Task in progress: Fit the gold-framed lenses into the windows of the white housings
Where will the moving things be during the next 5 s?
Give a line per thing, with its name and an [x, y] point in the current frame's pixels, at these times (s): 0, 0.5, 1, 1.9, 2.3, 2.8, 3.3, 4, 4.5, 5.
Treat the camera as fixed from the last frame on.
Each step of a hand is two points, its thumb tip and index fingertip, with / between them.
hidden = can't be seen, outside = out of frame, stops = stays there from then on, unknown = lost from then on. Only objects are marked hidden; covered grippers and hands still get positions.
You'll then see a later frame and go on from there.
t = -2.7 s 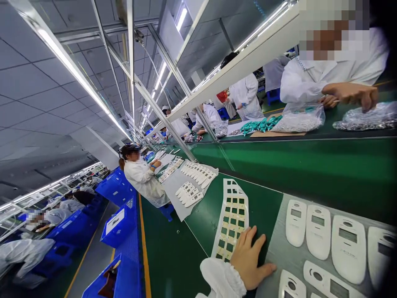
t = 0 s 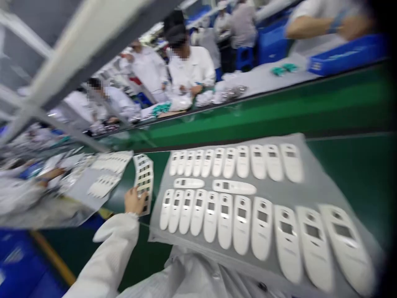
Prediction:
white backing sheet of gold frames: [144, 182] [146, 183] [115, 191] [105, 218] [120, 216] [116, 209] [132, 216] [140, 227] [152, 238] [155, 228]
gold-framed lens: hidden hidden hidden hidden hidden hidden hidden hidden [158, 208] [169, 204]
left hand: [146, 192]/[141, 187] [143, 184]/[139, 185] [121, 181]/[127, 176] [120, 199]/[127, 193] [137, 196]/[135, 205] [136, 207]/[150, 192] [148, 198]/[156, 195] [161, 215]/[167, 224] [162, 233]/[168, 240] [162, 231]/[170, 228]

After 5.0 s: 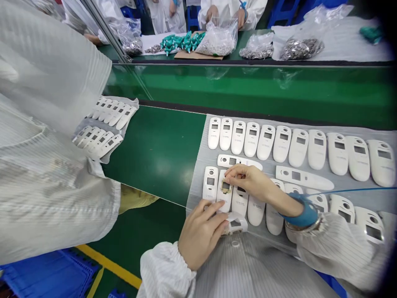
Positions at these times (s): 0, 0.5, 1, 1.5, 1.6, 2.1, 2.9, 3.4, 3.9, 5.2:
white backing sheet of gold frames: [231, 224] [232, 222] [232, 222] [232, 221] [232, 221] [231, 221] [232, 220] [232, 219] [229, 218] [229, 215]
left hand: [225, 221]/[230, 216] [225, 218]/[229, 216] [225, 217]/[228, 216] [224, 215]/[225, 217] [224, 215]/[225, 217] [224, 216]/[226, 217] [224, 212]/[225, 217] [224, 211]/[225, 214] [223, 209]/[222, 213] [225, 199]/[223, 197]
right hand: [224, 178]/[228, 183] [224, 179]/[225, 184] [225, 178]/[226, 183] [226, 177]/[226, 182] [226, 177]/[227, 182] [225, 178]/[226, 183] [226, 178]/[227, 183] [226, 179]/[228, 184] [229, 184]/[226, 183] [240, 188]/[230, 184]

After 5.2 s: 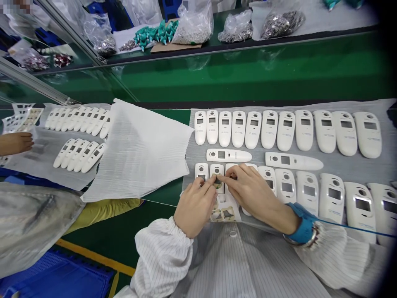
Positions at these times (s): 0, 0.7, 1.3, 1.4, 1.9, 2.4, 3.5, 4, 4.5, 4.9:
white backing sheet of gold frames: [222, 210] [218, 214] [227, 238] [228, 238] [226, 235] [226, 233] [216, 227] [216, 221] [216, 221] [218, 224]
gold-framed lens: hidden hidden hidden hidden hidden hidden [244, 197] [233, 181] stops
left hand: [216, 194]/[215, 192] [211, 192]/[208, 206] [234, 196]/[230, 206] [234, 196]/[231, 208] [239, 198]/[231, 216] [236, 197]/[229, 213] [228, 206]/[226, 214] [231, 214]/[230, 217] [230, 212]/[230, 215] [233, 211]/[231, 215]
right hand: [230, 181]/[221, 179] [231, 214]/[224, 184] [243, 205]/[241, 193] [244, 205]/[239, 195] [248, 207]/[241, 201] [247, 206]/[243, 205] [251, 189]/[252, 197] [238, 175]/[239, 179] stops

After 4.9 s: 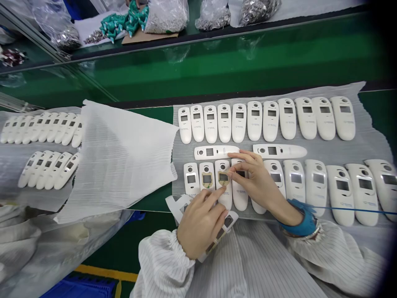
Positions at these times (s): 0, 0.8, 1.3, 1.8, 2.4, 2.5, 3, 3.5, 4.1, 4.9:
white backing sheet of gold frames: [211, 226] [211, 224] [212, 222] [214, 235] [214, 236] [214, 235] [212, 232] [224, 233] [223, 230] [222, 228]
gold-framed lens: hidden hidden hidden hidden hidden hidden [232, 216] [243, 176] stops
left hand: [225, 210]/[223, 215] [223, 198]/[220, 199] [219, 197]/[217, 207] [228, 208]/[231, 191] [228, 202]/[224, 216] [227, 199]/[222, 214] [225, 197]/[218, 211] [242, 212]/[237, 215] [241, 208]/[235, 214] [241, 205]/[233, 211]
right hand: [228, 171]/[230, 177] [230, 173]/[228, 173] [236, 182]/[228, 178] [225, 209]/[219, 207] [232, 209]/[229, 207] [234, 207]/[231, 206] [244, 224]/[238, 227] [248, 169]/[248, 173] [249, 170]/[248, 174] [247, 169]/[246, 171]

